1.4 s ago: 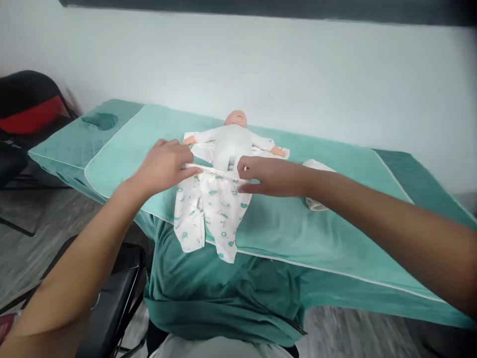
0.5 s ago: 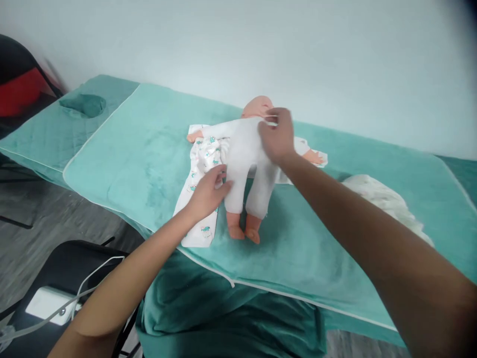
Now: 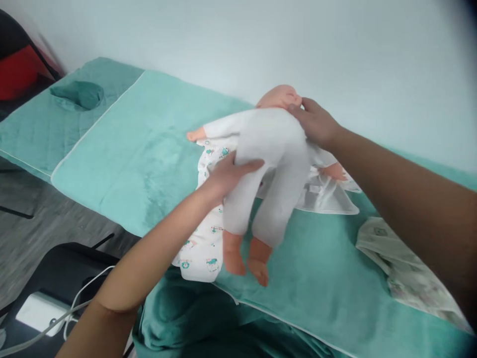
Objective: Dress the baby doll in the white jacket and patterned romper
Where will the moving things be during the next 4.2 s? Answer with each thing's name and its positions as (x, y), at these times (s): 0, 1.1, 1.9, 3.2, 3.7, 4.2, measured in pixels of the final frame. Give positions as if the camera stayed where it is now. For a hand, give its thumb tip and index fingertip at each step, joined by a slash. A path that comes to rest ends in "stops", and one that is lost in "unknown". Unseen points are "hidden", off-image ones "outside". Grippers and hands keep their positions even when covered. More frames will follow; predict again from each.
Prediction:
baby doll: (270, 154) (199, 124) stops
white pants with teal print: (203, 234) (213, 259) outside outside outside outside
small white baby top: (326, 191) (299, 187) (386, 357) (44, 342) hidden hidden
left hand: (265, 161)/(260, 156) (219, 208)/(226, 211) (349, 339)/(351, 308) outside/(31, 337) unknown

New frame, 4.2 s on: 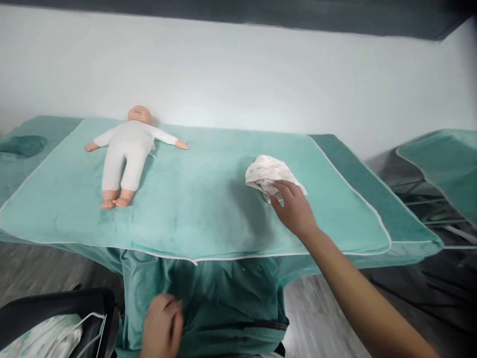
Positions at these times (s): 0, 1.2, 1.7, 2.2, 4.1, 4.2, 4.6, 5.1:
white long-sleeved baby jacket: (270, 173) (270, 173) (270, 173) (274, 171) (195, 175) (179, 193) (193, 196) (192, 193)
crumpled cream patterned romper: (272, 184) (272, 184) (272, 184) (273, 183) (248, 216) (248, 216) (253, 202) (292, 200)
left hand: (189, 312)/(197, 312) (229, 343)/(227, 342) unknown
right hand: (270, 197)/(268, 185) (249, 335)/(239, 340) (242, 229)/(237, 224) (267, 159)/(268, 159) (187, 133)/(186, 133) (177, 174)/(172, 167) (246, 213)/(246, 190) (290, 198)/(285, 192)

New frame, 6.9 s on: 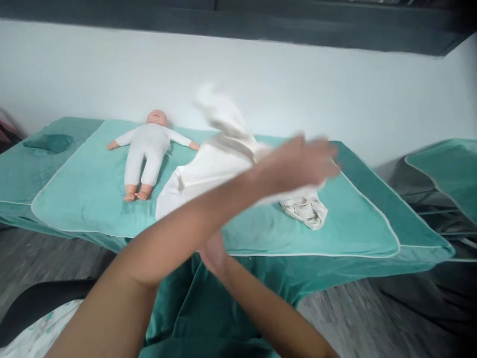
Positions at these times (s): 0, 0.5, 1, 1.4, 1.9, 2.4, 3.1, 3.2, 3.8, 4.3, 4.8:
white long-sleeved baby jacket: (216, 164) (217, 215) (222, 207) (228, 167) (226, 177) (218, 180) (217, 174) (217, 175) (214, 172) (216, 174) (218, 173)
left hand: (273, 194)/(283, 188) (202, 189)/(205, 183) (209, 174)/(210, 172) (171, 153)/(180, 145) (175, 149)/(174, 144) (204, 169)/(207, 168) (208, 159)/(203, 153) (208, 159)/(203, 154) (208, 181)/(208, 177) (204, 197)/(208, 194) (207, 192)/(206, 197)
right hand: (199, 216)/(193, 211) (224, 214)/(221, 213) (240, 172)/(237, 170) (286, 157)/(275, 151) (272, 153)/(268, 149) (226, 167)/(223, 165) (222, 160)/(225, 153) (222, 160)/(226, 153) (215, 180)/(217, 170) (239, 199)/(239, 195) (239, 199)/(243, 197)

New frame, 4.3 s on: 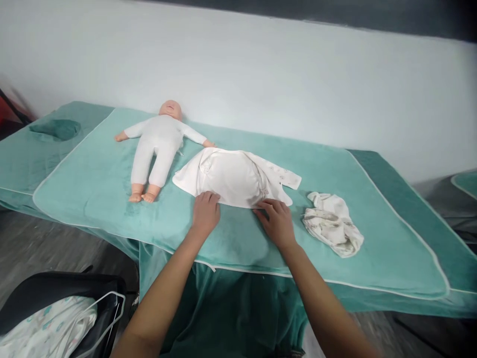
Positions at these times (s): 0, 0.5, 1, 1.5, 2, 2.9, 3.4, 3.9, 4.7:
right hand: (256, 210)/(255, 204) (256, 209)/(259, 207) (263, 205)/(262, 209) (294, 181)/(298, 185) (305, 162)/(303, 162) (277, 168)/(278, 163) (288, 167)/(287, 163) (212, 165)/(208, 159) (211, 157)/(210, 151)

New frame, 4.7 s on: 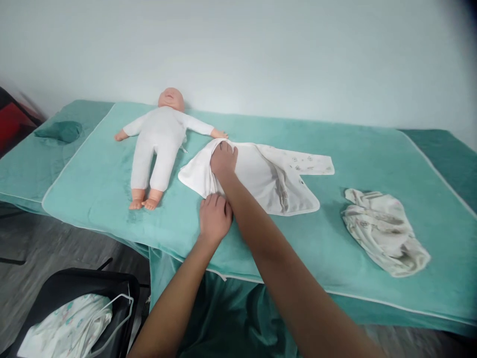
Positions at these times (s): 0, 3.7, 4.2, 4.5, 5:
left hand: (226, 202)/(226, 209) (196, 189)/(198, 179) (189, 184)/(192, 198) (189, 184)/(180, 175) (185, 184)/(177, 171)

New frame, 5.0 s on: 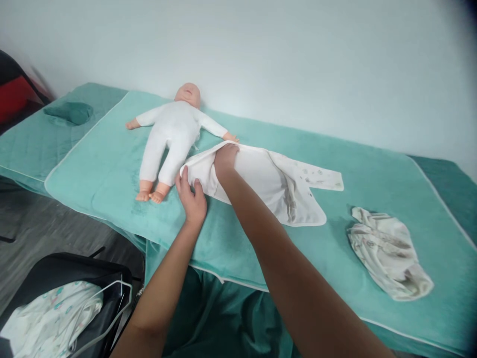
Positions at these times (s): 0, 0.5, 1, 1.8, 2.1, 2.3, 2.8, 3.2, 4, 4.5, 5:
baby doll: (176, 128) (176, 128) (176, 128) (176, 128) (176, 128) (176, 128) (176, 128) (176, 128) (176, 128) (177, 130) (193, 118)
left hand: (196, 180)/(188, 166) (207, 188)/(214, 187) (220, 187)/(223, 183) (222, 188)/(218, 196) (221, 188)/(217, 196) (221, 189)/(217, 197) (221, 190)/(217, 197) (221, 189)/(217, 197) (173, 170)/(168, 156) (164, 130)/(166, 135) (170, 137)/(176, 128)
right hand: (224, 154)/(227, 147) (227, 157)/(227, 153) (232, 163)/(233, 153) (253, 178)/(258, 165) (258, 211)/(261, 190) (273, 225)/(271, 205) (294, 224)/(277, 213) (271, 205)/(268, 189) (224, 154)/(230, 141) (183, 100)/(188, 107) unknown

